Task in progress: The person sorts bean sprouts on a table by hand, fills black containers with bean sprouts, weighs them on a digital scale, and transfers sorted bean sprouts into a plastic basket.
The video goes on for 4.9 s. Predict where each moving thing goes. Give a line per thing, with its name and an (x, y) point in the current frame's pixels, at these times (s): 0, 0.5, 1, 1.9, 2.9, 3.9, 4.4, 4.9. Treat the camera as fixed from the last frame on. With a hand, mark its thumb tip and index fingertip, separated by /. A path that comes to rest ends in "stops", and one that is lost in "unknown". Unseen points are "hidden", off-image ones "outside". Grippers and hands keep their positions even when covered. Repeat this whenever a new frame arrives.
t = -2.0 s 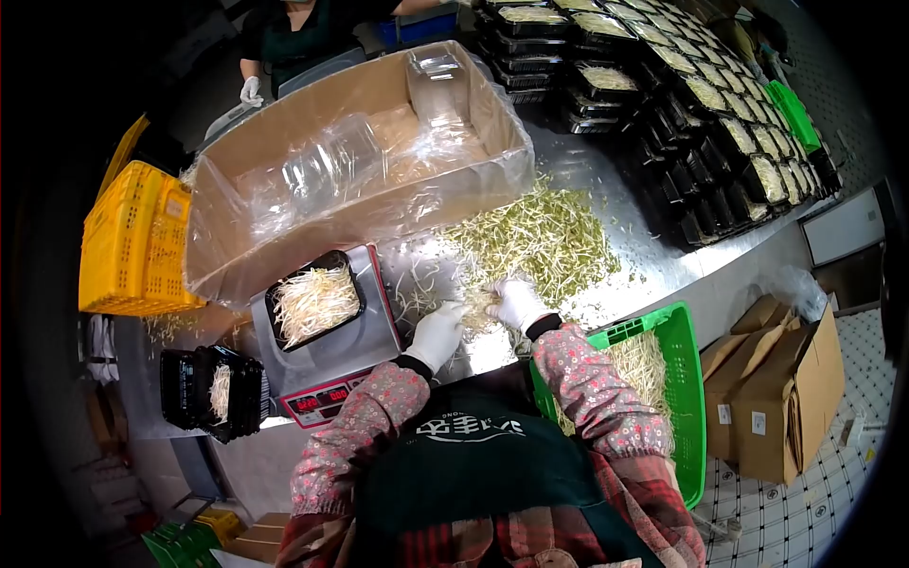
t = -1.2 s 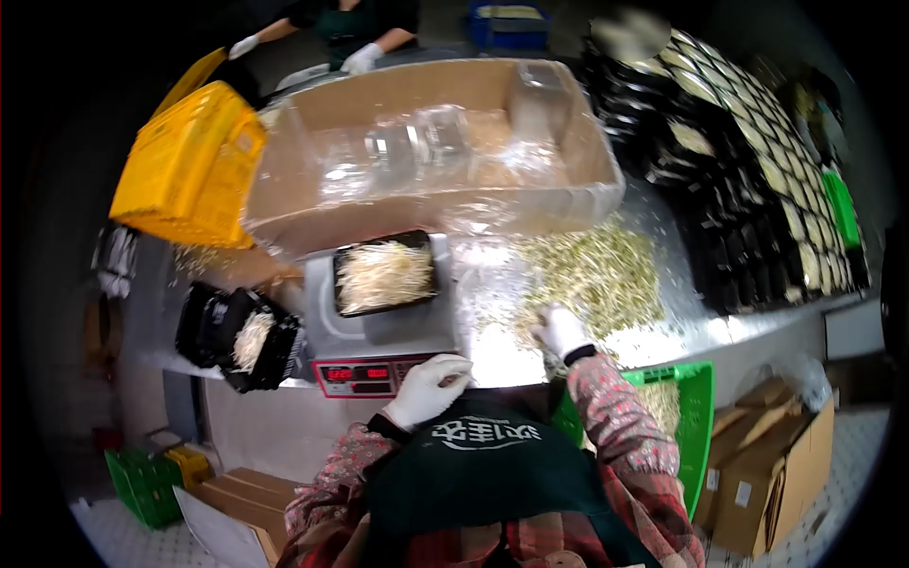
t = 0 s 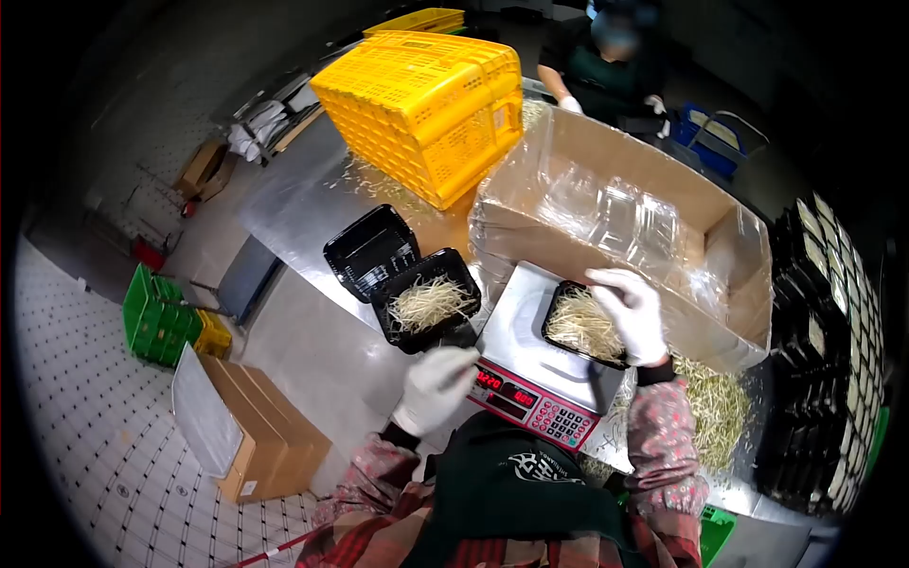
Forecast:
pile of greenish sprout scraps: (706, 412) (706, 412) (706, 412) (706, 412) (713, 415) (734, 421) (723, 435) (723, 435)
left hand: (471, 369)/(473, 353) (462, 314)/(457, 309) (463, 322)/(459, 308) (505, 364)/(519, 348) (703, 434)/(719, 409) (747, 437)/(747, 428) outside/(719, 561) (669, 377)/(661, 349)
right hand: (597, 293)/(594, 277) (680, 388)/(682, 379) (663, 382)/(665, 371) (714, 423)/(728, 417) outside/(698, 566) (750, 441)/(754, 437) outside (764, 474)/(774, 468)

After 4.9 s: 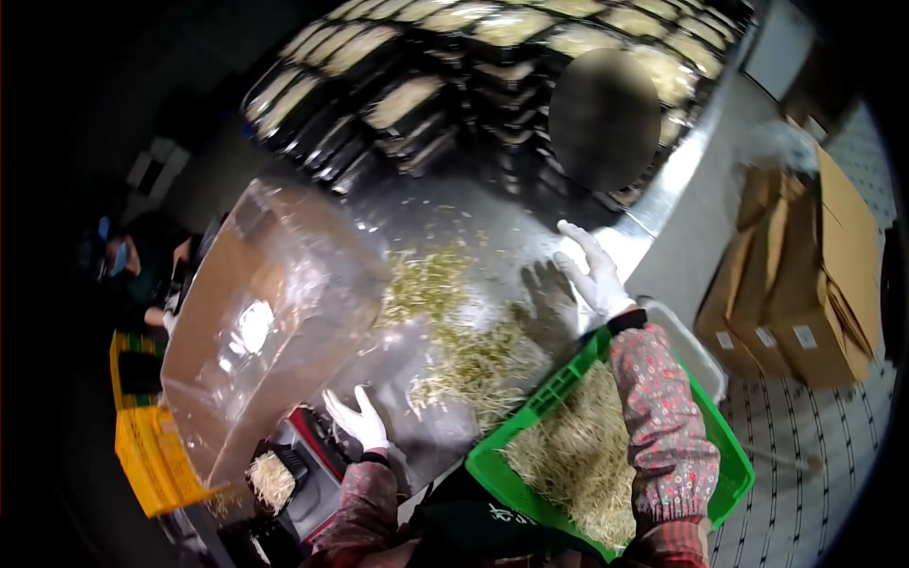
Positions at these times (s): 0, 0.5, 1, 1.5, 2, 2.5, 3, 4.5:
pile of greenish sprout scraps: (454, 334) (436, 345) (476, 360) (679, 337) (517, 342) (517, 342) (517, 342) (661, 292)
left hand: (357, 390)/(327, 390) (410, 320)/(378, 311) (488, 400)/(450, 345) (696, 313)/(704, 270) (443, 274)/(416, 245) (420, 223)/(391, 206) (509, 236)/(502, 202) (658, 305)/(665, 254)
right hand: (557, 262)/(565, 227) (393, 293)/(396, 287) (474, 322)/(482, 299) (700, 292)/(694, 293) (724, 387)/(718, 393) (728, 386)/(722, 396) (726, 390)/(723, 402) (724, 387)/(721, 405)

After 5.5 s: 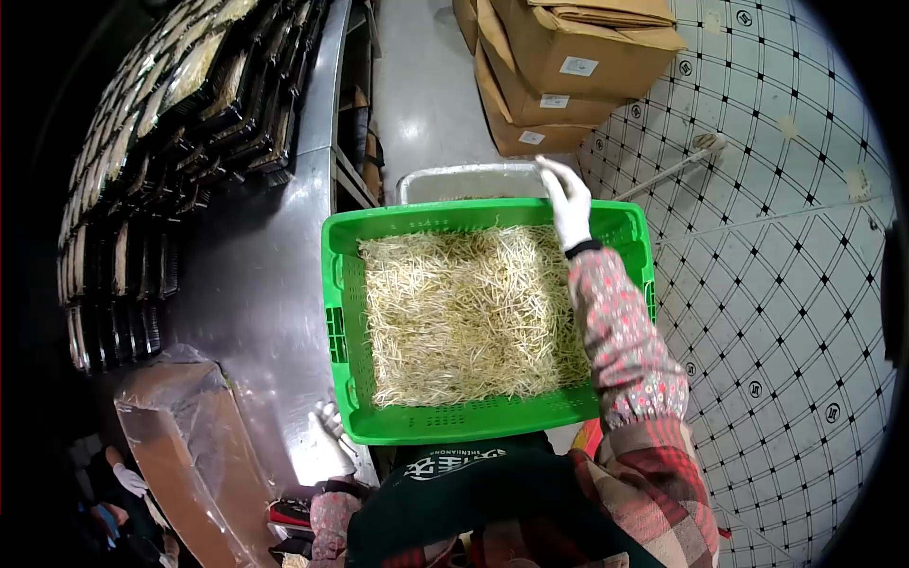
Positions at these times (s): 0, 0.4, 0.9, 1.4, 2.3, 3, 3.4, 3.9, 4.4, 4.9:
heap of pale bean sprouts: hidden hidden hidden (535, 380) (540, 353) (199, 475) (215, 512) (257, 410) (274, 421) (274, 437)
left hand: (310, 414)/(322, 400) (442, 315)/(434, 280) (477, 387)/(478, 365) (533, 409)/(539, 380) (544, 384)/(533, 339) (211, 499)/(168, 474) (199, 513)/(154, 493) (294, 442)/(259, 429) (248, 435)/(234, 422) (313, 472)/(268, 451)
right hand: (540, 175)/(537, 164) (493, 271)/(502, 240) (553, 385)/(537, 364) (551, 401)/(539, 370) (559, 379)/(547, 338) (217, 476)/(164, 455) (199, 501)/(155, 486) (288, 425)/(264, 398) (234, 392)/(220, 373) (319, 431)/(252, 417)

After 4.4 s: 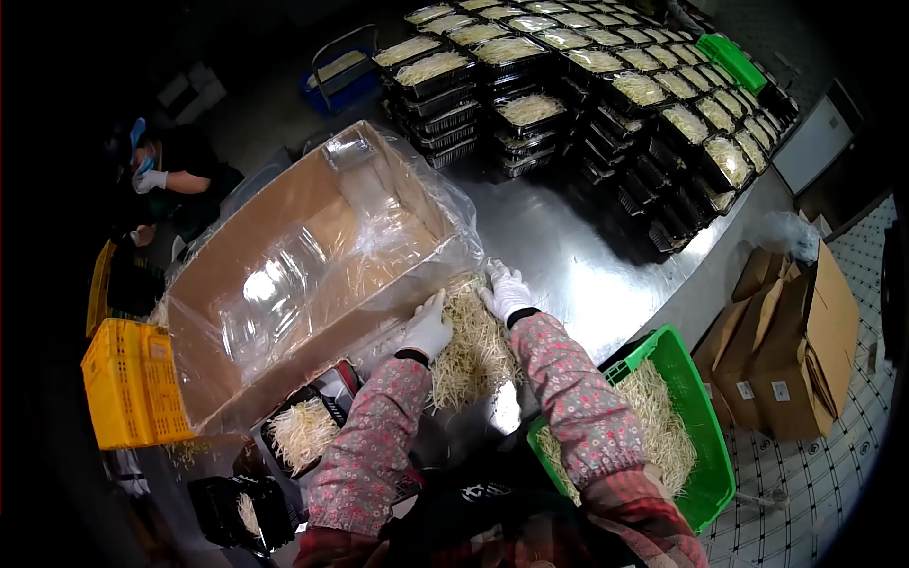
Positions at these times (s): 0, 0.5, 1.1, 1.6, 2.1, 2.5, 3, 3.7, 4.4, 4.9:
black plastic tray: (207, 511) (207, 511) (207, 511) (207, 511) (207, 511) (207, 511) (207, 511) (207, 511) (210, 517) (183, 520)
handful of bean sprouts: hidden hidden hidden hidden hidden hidden hidden hidden (467, 330) (390, 345)
left hand: (446, 320)/(443, 296) (457, 406)/(459, 355) (438, 385)/(441, 352) (451, 403)/(456, 379) (444, 380)/(452, 321) (426, 369)/(432, 355) (454, 394)/(459, 372) (354, 498)/(341, 484) (233, 539)/(228, 533) (216, 555)/(208, 552)
right hand: (481, 290)/(487, 266) (502, 394)/(492, 329) (500, 359)/(491, 324) (499, 342)/(497, 321) (489, 380)/(476, 318) (514, 343)/(514, 324) (496, 357)/(495, 336) (485, 364)/(481, 342) (474, 362)/(463, 341) (375, 410)/(360, 379)

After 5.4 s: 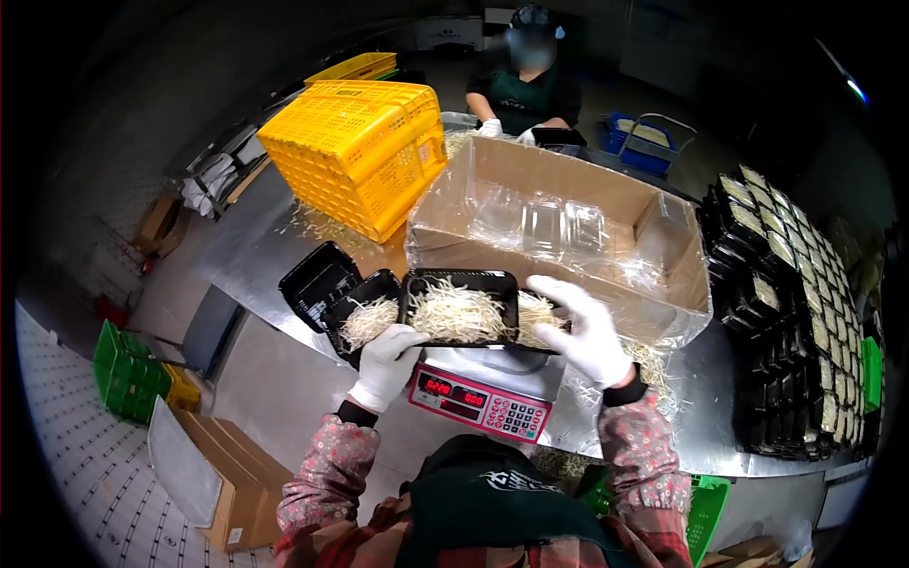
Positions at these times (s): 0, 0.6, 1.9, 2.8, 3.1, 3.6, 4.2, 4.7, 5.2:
black plastic tray: (459, 308) (369, 314) stops
heap of pale bean sprouts: (642, 372) (642, 372) (642, 372) (660, 384) (635, 396) stops
handful of bean sprouts: (456, 312) (368, 314) stops
left hand: (415, 345)/(422, 337) (357, 346)/(341, 324) (609, 358)/(595, 334) (646, 396)/(662, 381) (604, 400)/(616, 373) (598, 423)/(623, 393) (611, 408)/(629, 389) (603, 427)/(616, 377) (604, 401)/(612, 398)
right hand: (542, 329)/(536, 283) (669, 364)/(672, 351) (670, 375)/(684, 372) (650, 405)/(659, 384) (651, 413)/(658, 395) (623, 441)/(644, 405) (631, 425)/(650, 395) (624, 425)/(651, 395) (641, 425)/(648, 415)

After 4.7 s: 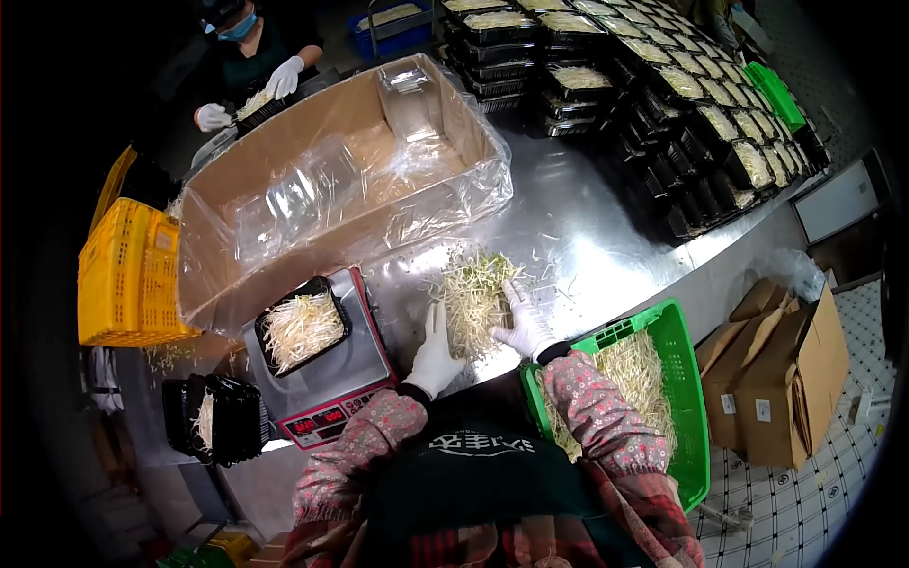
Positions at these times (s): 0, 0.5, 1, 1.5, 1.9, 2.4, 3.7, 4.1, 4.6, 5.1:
black plastic tray: (175, 412) (175, 412) (175, 412) (175, 412) (175, 412) (176, 414) (328, 309) (410, 290) (338, 272) (319, 285)
heap of pale bean sprouts: (474, 298) (481, 289) (476, 292) (477, 291) (454, 308) (454, 308) (485, 276) (479, 312) (485, 282) (510, 320)
handful of bean sprouts: hidden hidden hidden hidden (467, 272) (461, 265) (330, 320) (407, 300) (346, 278) (328, 287)
left hand: (467, 353)/(439, 298) (449, 326)/(457, 316) (445, 368)/(449, 347) (276, 428)/(258, 413) (193, 449)/(179, 441) (195, 451)/(191, 449) (308, 376)/(306, 369) (376, 344)/(380, 335) (320, 345)/(316, 334) (302, 356)/(299, 345)
right hand: (493, 331)/(501, 280) (515, 315)/(519, 298) (466, 349)/(485, 293) (493, 322)/(498, 311) (476, 291)/(471, 274) (465, 287)/(461, 264) (447, 301)/(448, 288) (486, 221)/(488, 196) (459, 320)/(467, 273) (498, 272)/(503, 245)

